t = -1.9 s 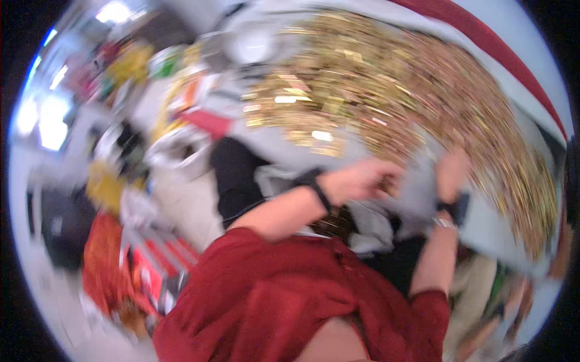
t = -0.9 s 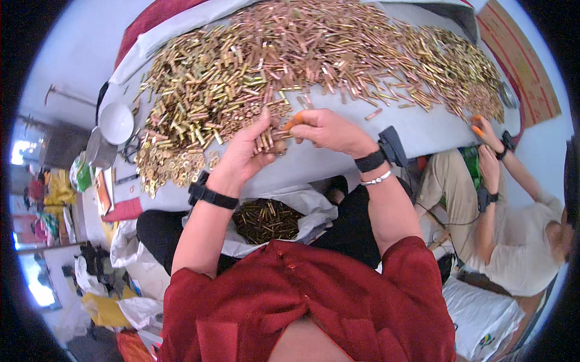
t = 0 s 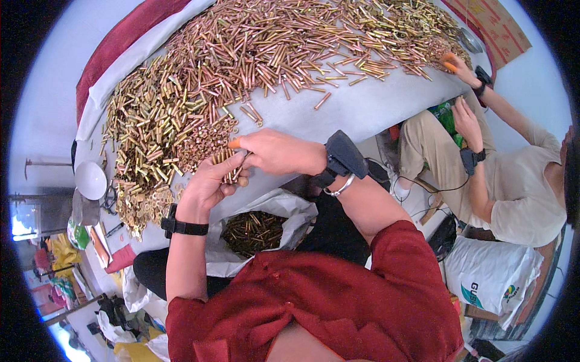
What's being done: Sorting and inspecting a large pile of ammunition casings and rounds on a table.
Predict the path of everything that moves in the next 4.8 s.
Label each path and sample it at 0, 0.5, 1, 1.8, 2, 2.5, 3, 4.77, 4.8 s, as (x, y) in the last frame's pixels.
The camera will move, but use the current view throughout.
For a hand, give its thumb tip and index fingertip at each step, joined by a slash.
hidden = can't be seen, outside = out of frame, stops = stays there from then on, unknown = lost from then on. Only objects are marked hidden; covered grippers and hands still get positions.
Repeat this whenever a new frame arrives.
bunch of brass-colored bolts: (227, 166) (228, 169) (238, 164) (226, 176) (230, 174) (233, 172) (231, 172) (241, 166) (241, 166)
copper-colored bolt: hidden hidden hidden hidden (250, 109) (254, 107) (236, 153) hidden hidden
left hand: (239, 153)/(243, 156) (236, 160)/(242, 154) (236, 147)/(243, 140) (223, 152)/(232, 151) (224, 152)/(233, 150) (228, 152)/(236, 143) (223, 153)/(236, 146) (240, 147)/(243, 141) (240, 147)/(244, 140)
right hand: (247, 159)/(231, 144) (264, 134)/(251, 122) (246, 132)/(243, 124) (263, 104)/(269, 98) (255, 112)/(266, 101) (255, 112)/(258, 103) (240, 144)/(234, 140) (278, 100)/(282, 90) (277, 101)/(281, 89)

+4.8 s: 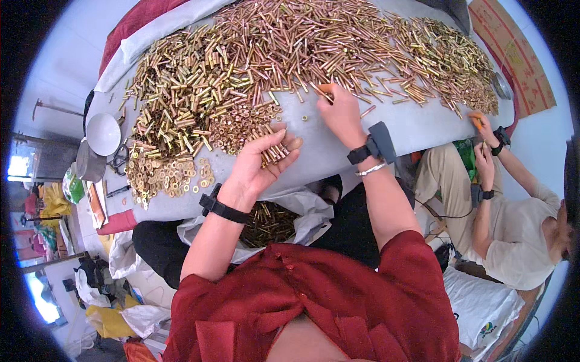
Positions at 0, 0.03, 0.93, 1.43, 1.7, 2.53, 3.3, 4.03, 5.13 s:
bunch of brass-colored bolts: (274, 152) (274, 152) (261, 140) (279, 143) (270, 144) (264, 149) (258, 159) (271, 159) (267, 140)
copper-colored bolt: (322, 92) (322, 93) (295, 116) hidden hidden hidden hidden hidden hidden
left hand: (278, 134)/(281, 128) (279, 133)/(282, 128) (266, 117)/(272, 117) (282, 125)/(286, 115) (264, 114)/(278, 111) (261, 127)/(265, 125) (261, 141)/(266, 141) (269, 139)/(276, 136) (271, 124)/(282, 117)
right hand: (319, 97)/(325, 88) (319, 97)/(325, 87) (304, 114)/(295, 106) (287, 116)/(285, 103) (280, 133)/(277, 110) (323, 78)/(329, 70) (335, 74)/(332, 66) (330, 71)/(332, 61) (282, 138)/(269, 97)

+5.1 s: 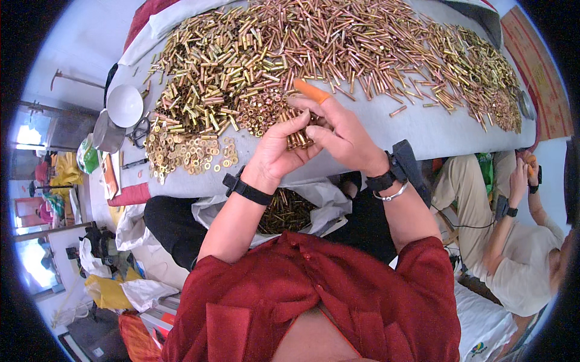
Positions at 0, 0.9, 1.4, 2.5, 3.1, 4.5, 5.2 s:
bunch of brass-colored bolts: (297, 129) (290, 149) (282, 154) (279, 198) (273, 220) (223, 195) (193, 159)
left hand: (302, 113)/(314, 108) (300, 138)/(304, 131) (289, 139)/(297, 135) (295, 199)/(303, 171) (288, 224)/(295, 210) (234, 195)/(240, 188) (198, 155)/(204, 148)
right hand: (313, 129)/(304, 86) (311, 148)/(299, 97) (303, 135)/(296, 108) (283, 209)/(257, 176) (276, 244)/(257, 195) (240, 218)/(217, 167) (245, 141)/(252, 124)

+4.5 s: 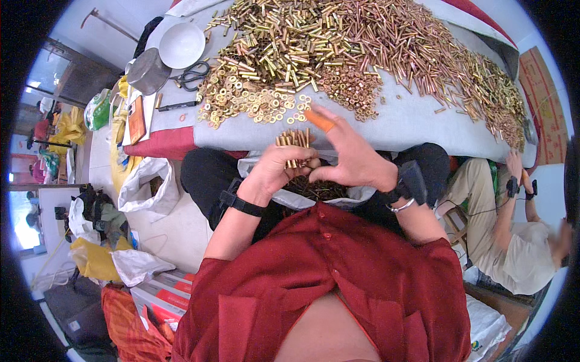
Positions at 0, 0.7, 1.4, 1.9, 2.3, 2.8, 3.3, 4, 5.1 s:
bunch of brass-colored bolts: (294, 148) (269, 105) (289, 113) (294, 121) (294, 123) (292, 120) (292, 120) (278, 116) (289, 118)
brass sleeve: hidden (316, 86) (324, 95) (330, 103) (321, 119) (316, 116) (309, 117) hidden hidden
left hand: (308, 148)/(312, 144) (278, 102)/(284, 98) (300, 108)/(307, 109) (311, 126)/(310, 123) (312, 126)/(312, 125) (307, 121)/(310, 120) (309, 121)/(313, 117) (292, 113)/(295, 112) (308, 120)/(307, 121)
right hand: (315, 170)/(313, 112) (322, 103)/(330, 91) (342, 113)/(337, 104) (334, 105)/(332, 95) (328, 115)/(323, 113) (321, 105)/(313, 108) (315, 112)/(314, 115) (325, 124)/(331, 120) (323, 111)/(325, 103)

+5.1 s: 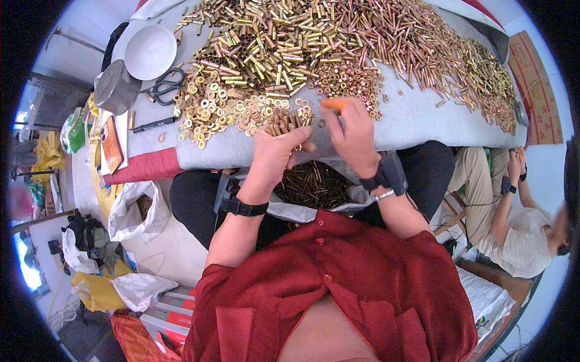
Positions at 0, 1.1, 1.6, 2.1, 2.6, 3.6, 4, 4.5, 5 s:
bunch of brass-colored bolts: (286, 127) (313, 124) (301, 122) (297, 133) (294, 131) (290, 135) (288, 134) (264, 126) (281, 129)
brass sleeve: hidden hidden (327, 119) hidden hidden (311, 133) (333, 148) hidden hidden
left hand: (309, 128)/(307, 128) (326, 135)/(316, 125) (317, 132)/(314, 129) (319, 137)/(314, 128) (318, 138)/(311, 129) (311, 145)/(305, 138) (310, 142)/(304, 139) (284, 124)/(283, 121) (302, 129)/(300, 123)
right hand: (323, 115)/(325, 106) (341, 122)/(336, 117) (334, 116)/(329, 106) (358, 108)/(323, 118) (318, 126)/(320, 122) (321, 132)/(311, 124) (343, 143)/(339, 141) (294, 79)/(299, 70) (320, 99)/(320, 86)

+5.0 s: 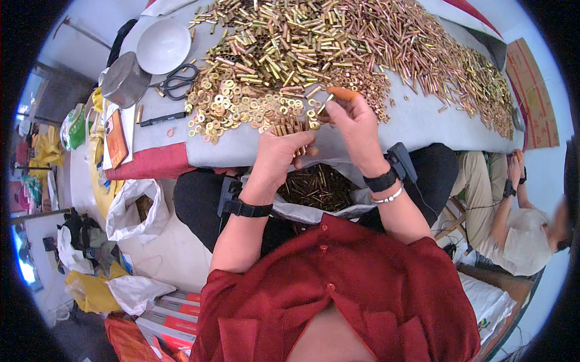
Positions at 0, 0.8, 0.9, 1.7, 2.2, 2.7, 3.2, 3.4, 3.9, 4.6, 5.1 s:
bunch of brass-colored bolts: (290, 132) (310, 143) (309, 143) (306, 140) (295, 132) (299, 133) (299, 135) (301, 136) (304, 136) (306, 141) (292, 135)
brass sleeve: (324, 105) (337, 144) (337, 144) (324, 138) (323, 133) (322, 128) (326, 134) (327, 137) (329, 138) (333, 140) (318, 133)
left hand: (311, 133)/(309, 127) (334, 150)/(329, 146) (333, 148)/(329, 145) (325, 148)/(325, 143) (316, 134)/(313, 131) (321, 138)/(315, 133) (324, 143)/(315, 137) (325, 146)/(317, 138) (327, 146)/(319, 136) (329, 148)/(323, 143) (318, 140)/(315, 138)
right hand: (330, 104)/(329, 91) (347, 137)/(338, 138) (345, 136)/(337, 138) (332, 136)/(332, 131) (344, 110)/(351, 104) (332, 124)/(336, 121) (337, 130)/(340, 122) (335, 133)/(337, 126) (334, 127)/(339, 123) (357, 111)/(330, 113) (362, 117)/(329, 118)

